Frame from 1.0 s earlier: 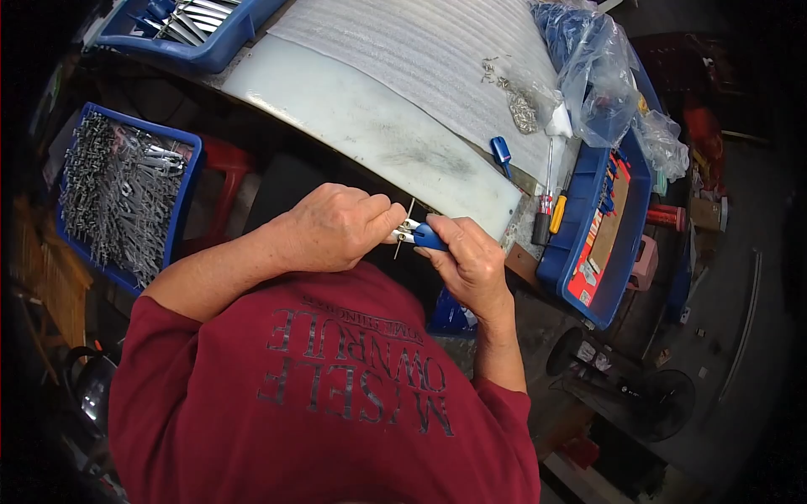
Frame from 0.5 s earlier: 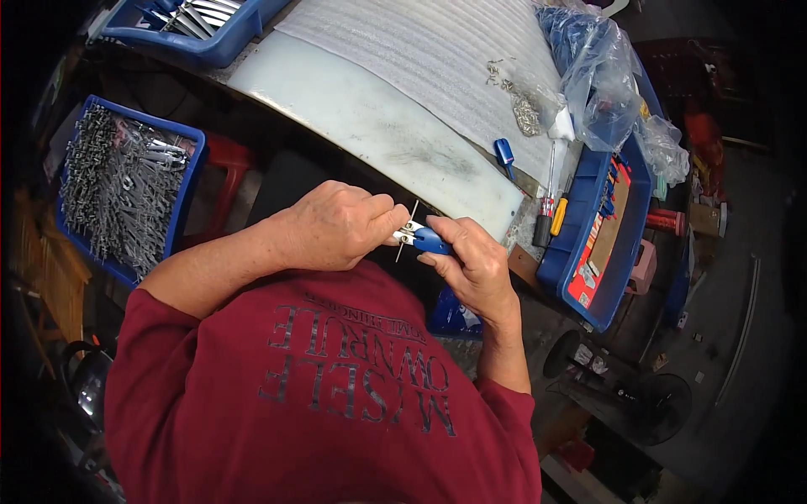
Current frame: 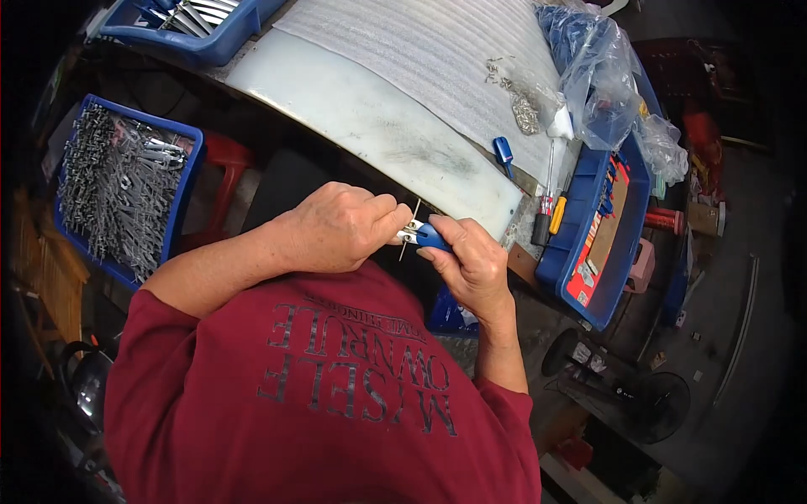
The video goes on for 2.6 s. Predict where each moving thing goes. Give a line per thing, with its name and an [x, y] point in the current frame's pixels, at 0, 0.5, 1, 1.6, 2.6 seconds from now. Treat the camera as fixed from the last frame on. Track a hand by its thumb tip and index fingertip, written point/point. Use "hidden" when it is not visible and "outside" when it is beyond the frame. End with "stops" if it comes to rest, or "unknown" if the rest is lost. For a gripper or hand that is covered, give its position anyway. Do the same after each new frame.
blue and metal stapler assembly with pin: [420, 234] [424, 229] [426, 229] [428, 220] [429, 214]
left hand: [392, 240]/[397, 219] [397, 238]/[401, 215] [397, 236]/[401, 216] [398, 229]/[403, 207] [399, 222]/[403, 202]

